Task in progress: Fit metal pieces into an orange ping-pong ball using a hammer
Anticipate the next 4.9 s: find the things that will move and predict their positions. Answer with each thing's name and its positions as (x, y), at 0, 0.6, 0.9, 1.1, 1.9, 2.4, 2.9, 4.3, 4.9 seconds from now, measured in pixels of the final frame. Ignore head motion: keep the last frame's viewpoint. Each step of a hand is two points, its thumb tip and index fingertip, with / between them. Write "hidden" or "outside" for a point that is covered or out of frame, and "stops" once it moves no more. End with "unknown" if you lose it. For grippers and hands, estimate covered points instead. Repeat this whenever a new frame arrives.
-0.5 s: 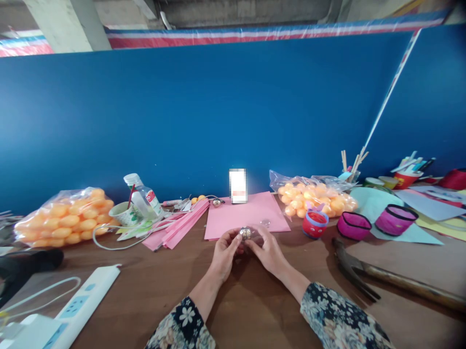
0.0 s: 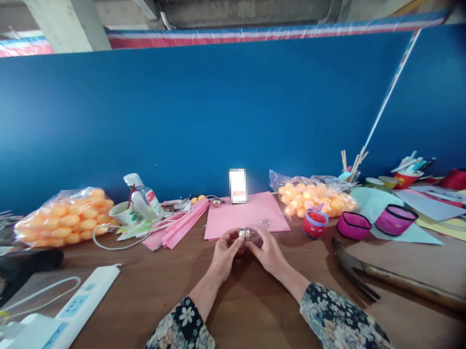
shiny metal ball: (244, 235) (245, 240) (246, 240) (246, 240) (246, 240) (242, 240) (238, 240) (211, 206) (211, 206)
left hand: (242, 237)/(242, 231) (236, 234)/(238, 230) (226, 230)/(231, 228) (222, 229)/(228, 227) (222, 228)/(229, 227) (226, 231)/(233, 228) (242, 244)/(238, 230) (209, 215)/(210, 214) (214, 222)/(217, 219)
right hand: (249, 241)/(247, 228) (250, 245)/(248, 230) (256, 237)/(253, 226) (261, 233)/(256, 225) (262, 231)/(256, 226) (262, 230)/(256, 226) (261, 230)/(255, 227) (258, 230)/(253, 228) (257, 233)/(253, 230)

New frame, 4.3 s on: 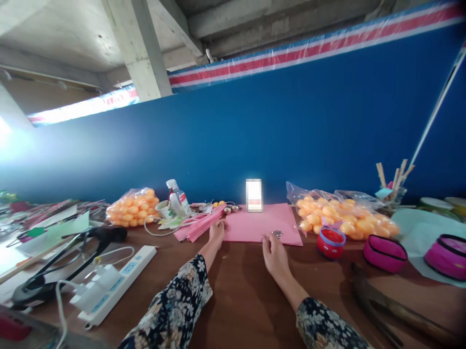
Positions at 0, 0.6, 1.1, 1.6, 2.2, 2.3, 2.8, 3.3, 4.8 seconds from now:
shiny metal ball: (234, 207) (234, 207) (234, 207) (234, 207) (234, 207) (234, 207) (234, 207) (244, 206) (238, 201)
left hand: (225, 218)/(227, 217) (229, 225)/(232, 223) (230, 209)/(230, 204) (227, 213)/(227, 207) (231, 209)/(229, 204) (232, 208)/(229, 204) (233, 209)/(232, 202) (245, 210)/(243, 202) (239, 209)/(238, 203)

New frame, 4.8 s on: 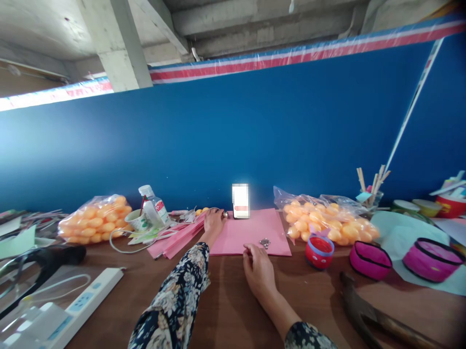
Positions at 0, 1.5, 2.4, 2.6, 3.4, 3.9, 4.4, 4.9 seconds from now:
shiny metal ball: hidden (234, 230) (240, 245) (241, 245) (218, 215) (218, 215) (223, 225) (241, 246)
left hand: (225, 217)/(224, 210) (236, 235)/(235, 223) (238, 250)/(238, 237) (237, 250)/(237, 237) (223, 218)/(224, 209) (221, 220)/(222, 211) (224, 231)/(221, 213) (232, 255)/(237, 236)

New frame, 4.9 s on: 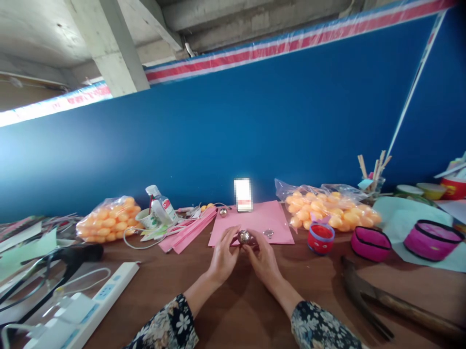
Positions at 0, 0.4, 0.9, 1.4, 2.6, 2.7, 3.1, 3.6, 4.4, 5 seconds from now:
shiny metal ball: (245, 237) (243, 239) (242, 239) (241, 241) (240, 243) stops
left hand: (237, 245)/(241, 227) (242, 243)/(241, 232) (241, 244)/(240, 233) (240, 245)/(238, 234) (237, 245)/(238, 234) (237, 245)/(238, 233) (238, 245)/(238, 233) (236, 244)/(237, 233) (237, 243)/(241, 237) (239, 244)/(245, 242)
right hand: (248, 244)/(247, 231) (249, 246)/(245, 235) (248, 247)/(244, 236) (245, 248)/(244, 234) (245, 250)/(240, 238) stops

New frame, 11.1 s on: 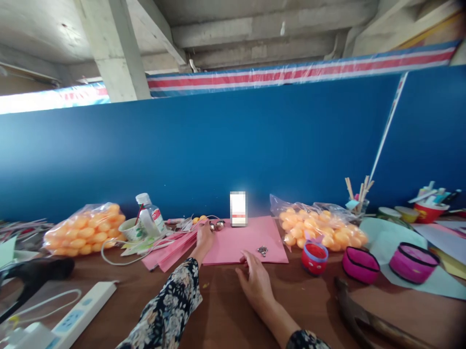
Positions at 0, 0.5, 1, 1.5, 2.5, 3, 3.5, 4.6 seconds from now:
left hand: (212, 230)/(211, 223) (223, 224)/(218, 221) (216, 225)/(215, 218) (220, 225)/(219, 218) (221, 221)/(218, 215) (220, 222)/(217, 218) (220, 224)/(217, 216) (260, 256)/(258, 247)
right hand: (243, 270)/(241, 253) (243, 270)/(239, 253) (243, 270)/(240, 253) (242, 270)/(239, 254) (243, 270)/(238, 254) (242, 270)/(238, 254) (242, 270)/(238, 255) (280, 248)/(276, 240)

